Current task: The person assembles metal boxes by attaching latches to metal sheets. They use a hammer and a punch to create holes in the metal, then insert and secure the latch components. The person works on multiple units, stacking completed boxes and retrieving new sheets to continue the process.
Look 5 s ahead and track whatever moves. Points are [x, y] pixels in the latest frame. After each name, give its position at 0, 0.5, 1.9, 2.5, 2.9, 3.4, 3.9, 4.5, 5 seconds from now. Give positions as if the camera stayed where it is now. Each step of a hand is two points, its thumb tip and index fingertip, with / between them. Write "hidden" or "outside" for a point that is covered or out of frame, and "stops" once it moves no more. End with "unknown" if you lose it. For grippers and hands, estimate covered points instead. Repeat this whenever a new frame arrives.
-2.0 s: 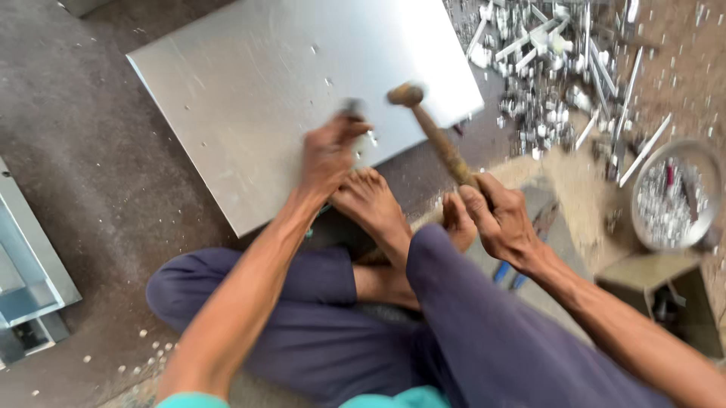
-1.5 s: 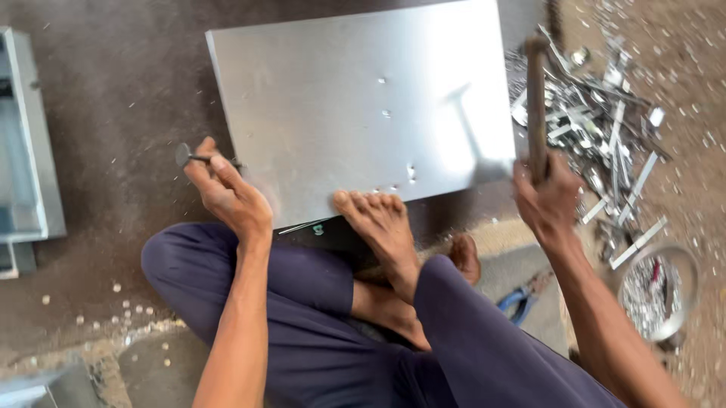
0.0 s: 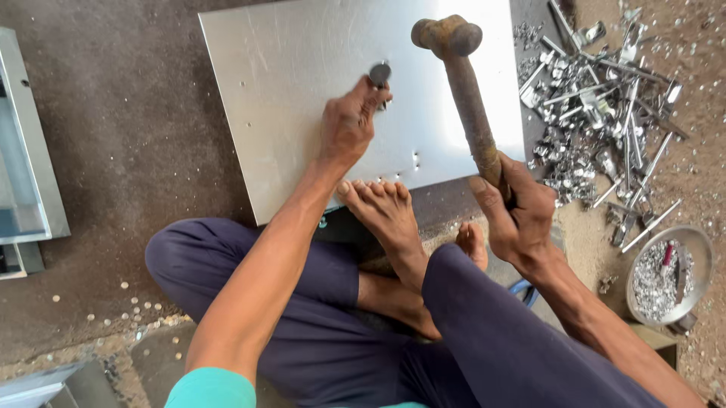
wooden-handled hammer: [476, 125] [478, 126] [498, 230] [499, 227] [510, 240] [522, 238] stops
steel punch: [379, 83] [388, 90] [386, 84] [352, 98] [366, 171] [380, 242] [380, 242] [380, 242] hidden
small metal latch bracket: hidden hidden hidden hidden hidden [319, 215] [335, 243] [327, 225] [302, 205]
left hand: [376, 92]/[378, 86] [388, 96]/[386, 91] [390, 101]/[388, 87] [366, 110]/[371, 110] [357, 249]/[345, 234] [333, 228]/[301, 178] [330, 243]/[336, 225] [331, 234]/[334, 212] [299, 223]/[295, 211]
right hand: [483, 184]/[480, 179] [482, 185]/[479, 176] [509, 271]/[509, 246] [505, 251]/[510, 222] [522, 234]/[536, 207] [485, 157]/[479, 147] [516, 105]/[521, 108] [531, 59]/[532, 60] [496, 135]/[499, 136]

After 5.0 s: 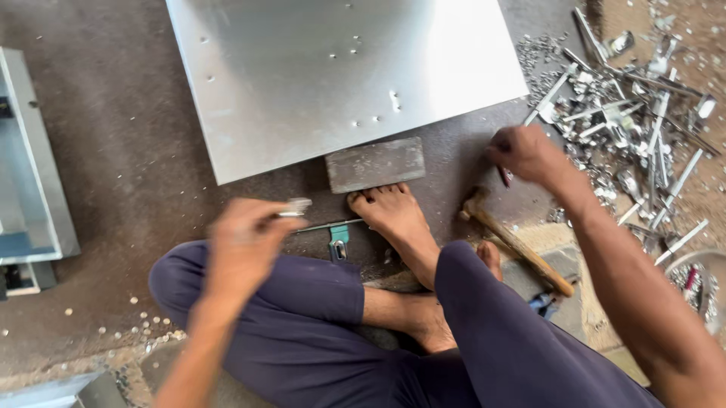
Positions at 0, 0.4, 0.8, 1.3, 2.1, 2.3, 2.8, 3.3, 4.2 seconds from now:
shallow sheet-metal box lid: [346, 57] [346, 57] [346, 57] [346, 57] [346, 57] [346, 57] [346, 57] [321, 41] [334, 95]
small metal latch bracket: [296, 207] [364, 193] [376, 165] [379, 186] [350, 116] [350, 116] [345, 117] [352, 111] hidden
left hand: [293, 226]/[289, 213] [364, 210]/[366, 194] [379, 185]/[378, 166] [378, 205]/[377, 189] [334, 112]/[334, 108] [332, 114]/[336, 109] [332, 116]/[333, 106] [228, 169]/[233, 164] [303, 194]/[306, 184]
right hand: [491, 142]/[494, 143] [467, 154]/[467, 146] [394, 180]/[394, 172] [401, 182]/[395, 173] [365, 108]/[365, 103] [365, 109]/[364, 102] [356, 131]/[345, 97] [352, 153]/[348, 116] [405, 143]/[391, 146]

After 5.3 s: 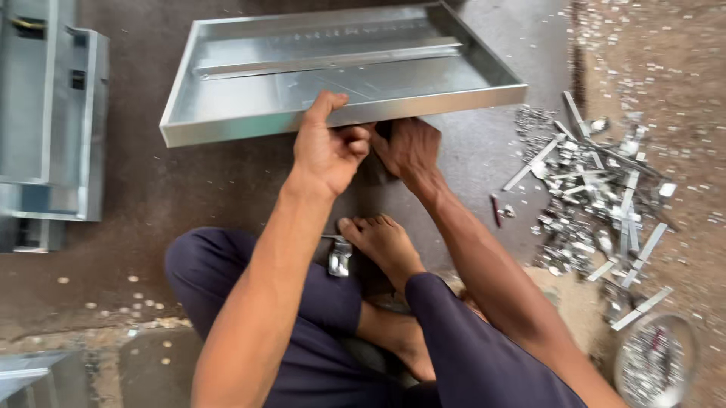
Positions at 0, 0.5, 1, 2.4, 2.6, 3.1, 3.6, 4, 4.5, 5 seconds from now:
shallow sheet-metal box lid: [338, 73] [325, 100] [312, 98] [324, 89] [321, 82] [348, 85] [381, 86] [383, 90] [385, 75] [384, 78]
wooden-handled hammer: hidden hidden [485, 268] [422, 186] [590, 244] [467, 84] [443, 206] [457, 190] [444, 206] [468, 214]
left hand: [343, 96]/[350, 104] [351, 186]/[353, 188] [343, 175]/[328, 159] [344, 164]/[324, 143] [343, 165]/[325, 146] [345, 156]/[343, 160] [361, 164]/[342, 140] [359, 164]/[347, 144] [357, 161]/[341, 138] [350, 163]/[338, 162]
right hand: [367, 137]/[395, 128] [459, 165]/[450, 168] [363, 225]/[363, 213] [433, 221]/[443, 233] [436, 223]/[447, 236] [427, 147]/[458, 137] [455, 229]/[456, 238] [461, 225]/[459, 244] [353, 228]/[344, 212] [470, 251]/[467, 254]

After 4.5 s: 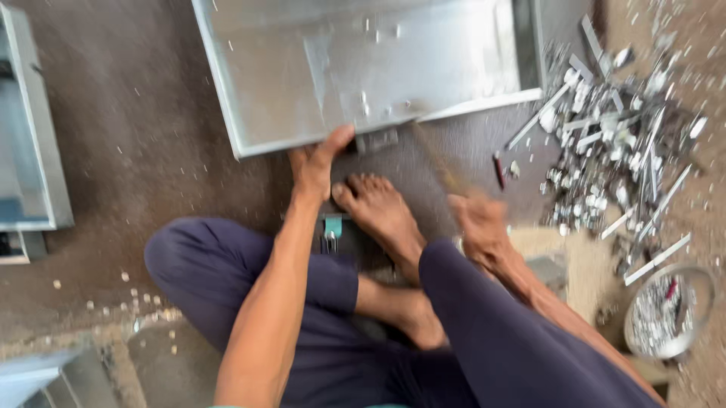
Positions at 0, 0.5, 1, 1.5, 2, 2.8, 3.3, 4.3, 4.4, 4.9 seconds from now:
shallow sheet-metal box lid: [369, 36] [367, 40] [392, 24] [392, 24] [392, 24] [392, 24] [392, 24] [392, 24] [389, 16] outside
wooden-handled hammer: [448, 176] [475, 181] [493, 213] stops
small metal latch bracket: [514, 170] [514, 170] [521, 175] [460, 156] [465, 152] [460, 148] [466, 149] [445, 163] [442, 154] [366, 12]
left hand: [347, 138]/[329, 115] [340, 141]/[328, 141] [520, 178]/[543, 158] [468, 166]/[461, 152] [469, 163]/[465, 154] [453, 154]/[456, 151] [461, 154]/[464, 149] [414, 138]/[413, 111] [389, 122]/[396, 81] outside
right hand: [353, 209]/[342, 193] [479, 222]/[477, 224] [533, 174]/[532, 175] [549, 107]/[550, 108] [558, 89]/[557, 90] [522, 135]/[515, 130] [481, 150]/[478, 143] [463, 165]/[457, 151] [459, 159]/[453, 143] [381, 35]/[386, 16]

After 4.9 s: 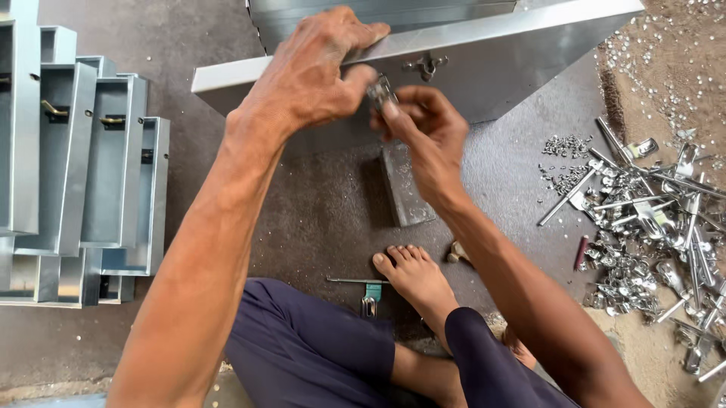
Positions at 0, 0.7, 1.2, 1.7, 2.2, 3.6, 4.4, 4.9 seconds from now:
shallow sheet-metal box lid: [420, 74] [415, 107] [387, 135] [399, 130] [377, 133] [396, 144] [389, 141] [414, 111]
wooden-handled hammer: [465, 254] [465, 254] [465, 254] [465, 254] [465, 254] [412, 222] [505, 265] [520, 254]
left hand: [360, 75]/[377, 28] [377, 135]/[383, 93] [363, 202]/[370, 198] [379, 209]/[377, 203] [394, 224]/[383, 210] [390, 226]/[371, 205] [387, 220]/[386, 216] [368, 150]/[384, 152]
right hand: [392, 110]/[397, 95] [406, 148]/[404, 124] [412, 188]/[412, 193] [446, 201]/[457, 191] [472, 242]/[485, 221] [491, 257]/[486, 262] [547, 288]/[558, 292] [390, 174]/[392, 149]

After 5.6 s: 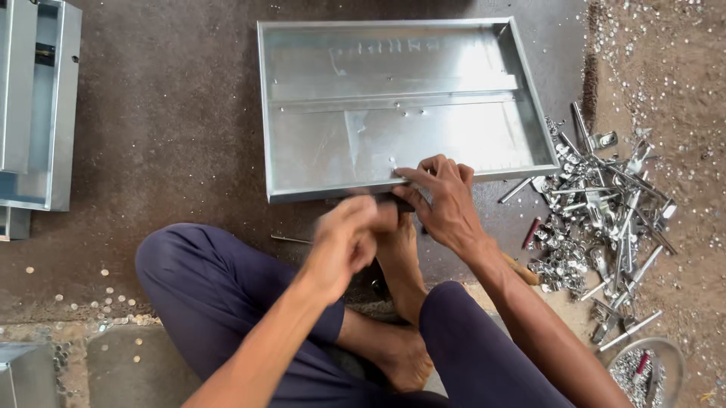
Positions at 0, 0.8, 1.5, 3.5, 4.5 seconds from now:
shallow sheet-metal box lid: [399, 109] [394, 98] [404, 96] [401, 143] [393, 150]
wooden-handled hammer: [510, 263] [477, 255] [503, 271] hidden [519, 262]
rectangular iron block: [391, 203] [369, 196] [369, 196] hidden hidden
small metal latch bracket: hidden hidden hidden [312, 120] [318, 141]
small metal latch bracket: hidden hidden hidden [330, 146] [334, 168]
latch bolt with rod and hasp: [301, 240] [301, 240] [301, 240] [262, 219] [395, 162]
left hand: [368, 201]/[367, 197] [319, 168]/[291, 167] [326, 160]/[299, 147] [306, 211]/[315, 198] [438, 159]/[438, 158]
right hand: [399, 191]/[399, 167] [491, 297]/[490, 286] [456, 257]/[457, 271] [552, 267]/[531, 223] [532, 139]/[534, 136]

